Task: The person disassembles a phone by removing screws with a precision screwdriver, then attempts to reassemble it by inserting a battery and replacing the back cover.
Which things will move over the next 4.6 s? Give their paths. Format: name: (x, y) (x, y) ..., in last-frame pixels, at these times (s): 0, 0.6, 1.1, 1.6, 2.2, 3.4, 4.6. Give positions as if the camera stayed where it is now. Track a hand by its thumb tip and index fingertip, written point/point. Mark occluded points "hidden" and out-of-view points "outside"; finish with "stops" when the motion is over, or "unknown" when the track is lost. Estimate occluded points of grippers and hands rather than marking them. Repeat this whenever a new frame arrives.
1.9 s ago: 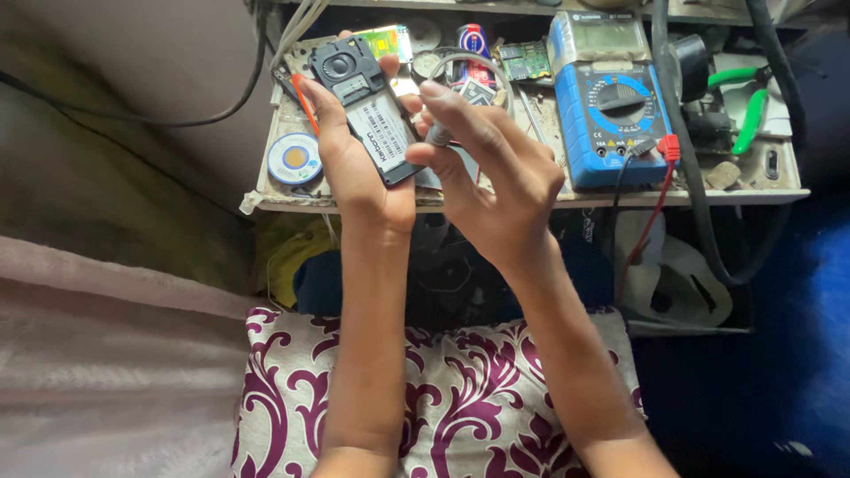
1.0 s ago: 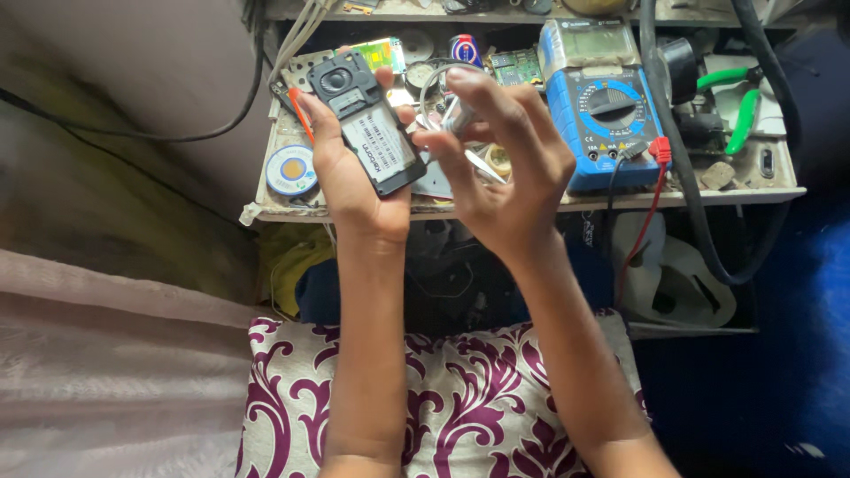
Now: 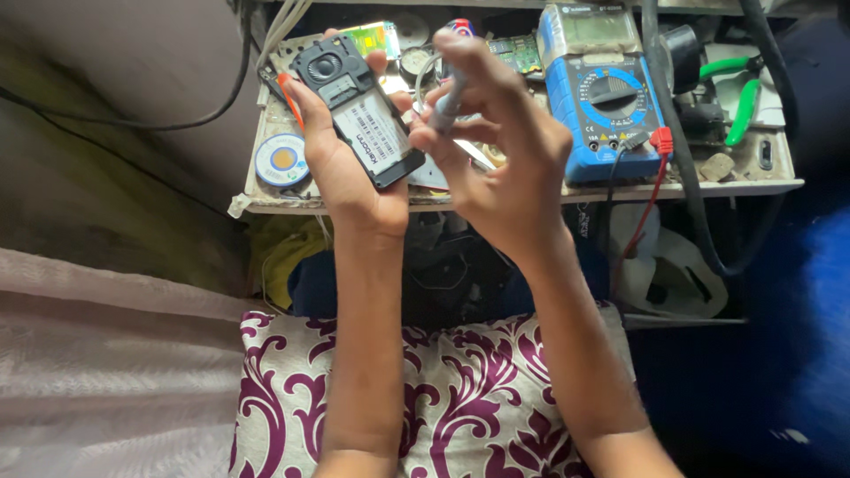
black Karbonn phone without back cover: (357, 110) (311, 116) (315, 119) (326, 105) (318, 102) stops
grey precision screwdriver: (448, 102) (455, 91) (456, 93) (473, 92) (450, 108) (436, 113) (439, 112)
left hand: (281, 83)/(327, 33) (230, 127)/(258, 60) (237, 127)/(278, 62) (260, 99)/(277, 34) (249, 109)/(253, 46) (246, 118)/(250, 54) (244, 118)/(247, 53)
right hand: (408, 126)/(459, 45) (424, 110)/(463, 32) (429, 107)/(463, 34) (444, 111)/(520, 32) (430, 120)/(518, 31) (437, 113)/(474, 63) (424, 119)/(475, 55)

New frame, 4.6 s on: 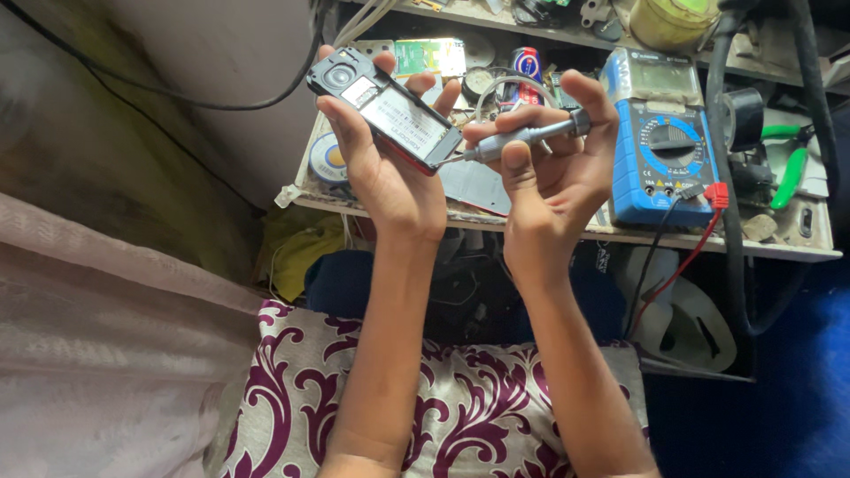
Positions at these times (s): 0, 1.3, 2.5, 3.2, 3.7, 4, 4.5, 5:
black Karbonn phone without back cover: (385, 110) (377, 115) (373, 125) (379, 124) (385, 119) stops
grey precision screwdriver: (518, 141) (467, 177) (501, 182) (474, 178) (477, 179) (487, 176) (497, 160) (473, 218)
left hand: (318, 113)/(327, 49) (306, 119)/(334, 53) (317, 110)/(338, 56) (315, 107)/(344, 48) (319, 98)/(352, 41) (316, 99)/(348, 42) (315, 97)/(344, 36) (317, 98)/(346, 34)
right hand: (504, 146)/(563, 92) (448, 179)/(473, 122) (486, 199)/(501, 137) (446, 176)/(478, 116) (442, 182)/(475, 130) (456, 179)/(473, 128) (460, 160)/(490, 112) (486, 228)/(457, 199)

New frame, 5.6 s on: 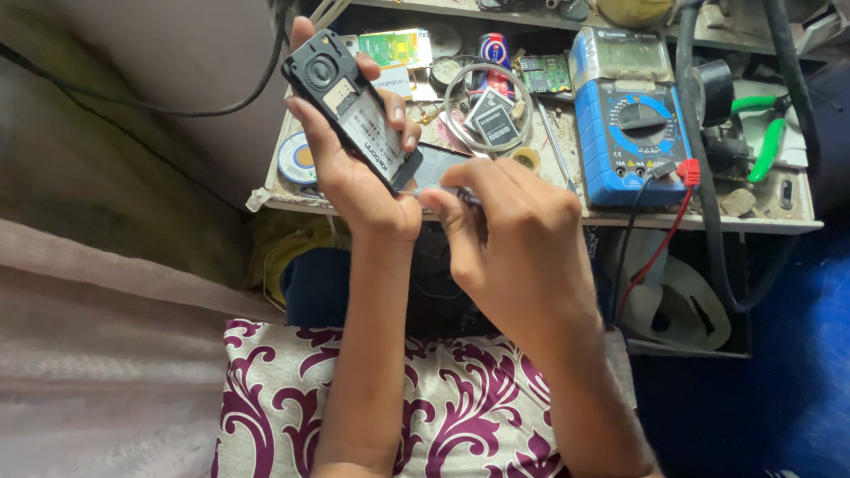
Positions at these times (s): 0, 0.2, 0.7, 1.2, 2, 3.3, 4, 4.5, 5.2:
black Karbonn phone without back cover: (351, 110) (350, 112) (348, 112) (353, 113) (351, 116) (423, 128) (425, 131) (431, 131) (474, 138)
grey precision screwdriver: (462, 195) (462, 192) (478, 191) (484, 191) (523, 174) (522, 85) (515, 92) (518, 98) (598, 113)
left hand: (282, 107)/(302, 40) (279, 107)/(301, 40) (281, 114)/(296, 42) (284, 118)/(304, 44) (272, 118)/(309, 49) (362, 75)/(451, 90) (362, 77)/(454, 90) (381, 80)/(460, 95) (453, 107)/(498, 125)
right hand: (433, 194)/(451, 184) (449, 203)/(442, 170) (450, 183)/(475, 190) (444, 194)/(452, 183) (496, 176)/(513, 168) (549, 82)/(533, 76) (542, 87)/(528, 85) (539, 89)/(523, 99) (578, 113)/(596, 93)

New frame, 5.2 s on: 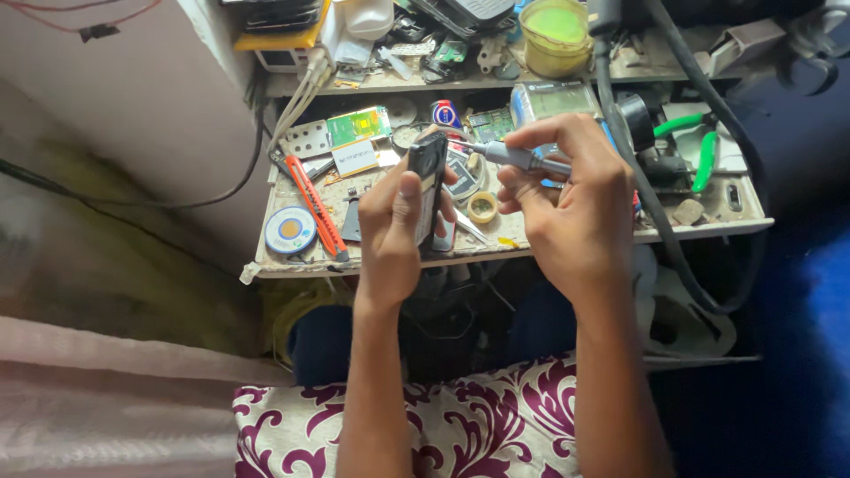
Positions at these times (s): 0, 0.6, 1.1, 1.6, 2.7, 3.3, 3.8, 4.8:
black Karbonn phone without back cover: (428, 190) (427, 200) (421, 201) (415, 202) (410, 202) (413, 205) (420, 205) (422, 205)
grey precision screwdriver: (518, 158) (517, 170) (509, 173) (505, 170) (504, 176) (502, 175) (509, 183) (503, 186)
left hand: (403, 169)/(450, 176) (400, 179)/(449, 185) (392, 180)/(447, 186) (378, 181)/(442, 183) (361, 175)/(435, 168) (372, 176)/(438, 177) (382, 178)/(444, 188) (388, 179)/(444, 191)
right hand: (502, 160)/(514, 143) (502, 148)/(515, 159) (489, 160)/(507, 153) (481, 171)/(495, 150) (478, 155)/(496, 159) (477, 173)/(497, 158) (464, 163)/(497, 160) (469, 170)/(489, 170)

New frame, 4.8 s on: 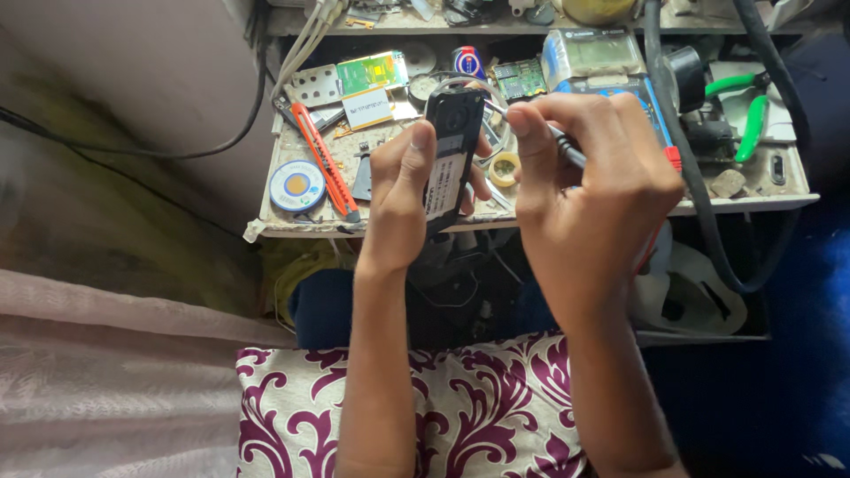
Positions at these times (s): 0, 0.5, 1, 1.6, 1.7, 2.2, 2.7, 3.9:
right hand: (510, 117)/(535, 116) (524, 105)/(547, 107) (530, 111)/(537, 111) (526, 118)/(544, 106) (527, 108)/(549, 104) (525, 109)/(546, 102) (527, 116)/(544, 95) (508, 133)/(524, 100)

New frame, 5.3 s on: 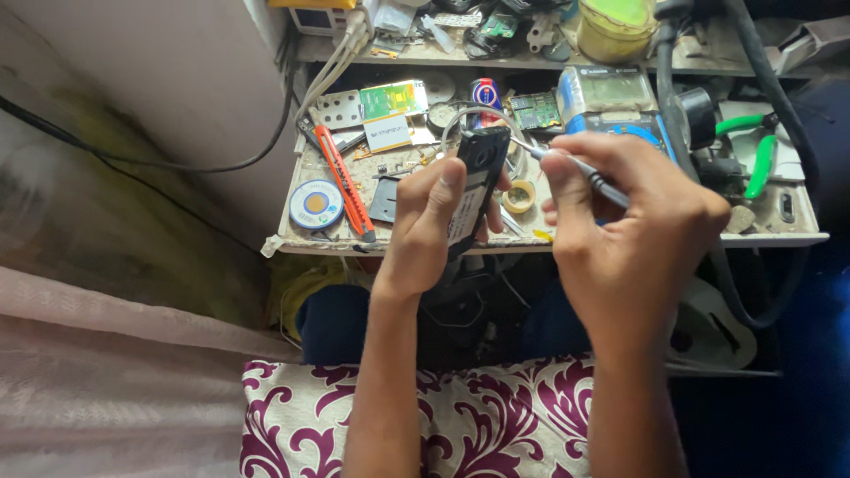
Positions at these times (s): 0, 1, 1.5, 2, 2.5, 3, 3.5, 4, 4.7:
black Karbonn phone without back cover: (475, 189) (461, 181) (473, 185) (485, 182) (493, 177) (492, 176) (492, 178) (429, 169) (381, 164)
grey precision screwdriver: (576, 170) (573, 162) (543, 173) (558, 184) (580, 176) (565, 199) (567, 187) (569, 198) (472, 242)
left hand: (448, 162)/(500, 180) (417, 148)/(488, 160) (436, 153)/(498, 173) (463, 153)/(509, 170) (479, 160)/(504, 121) (479, 162)/(505, 124) (477, 159)/(508, 137) (369, 144)/(455, 139) (322, 148)/(399, 141)
right hand: (548, 155)/(561, 145) (540, 162)/(560, 136) (518, 177)/(534, 146) (526, 168)/(544, 148) (541, 164)/(572, 148) (549, 157)/(570, 149) (537, 155)/(556, 148) (531, 183)/(546, 164) (450, 244)/(452, 223)

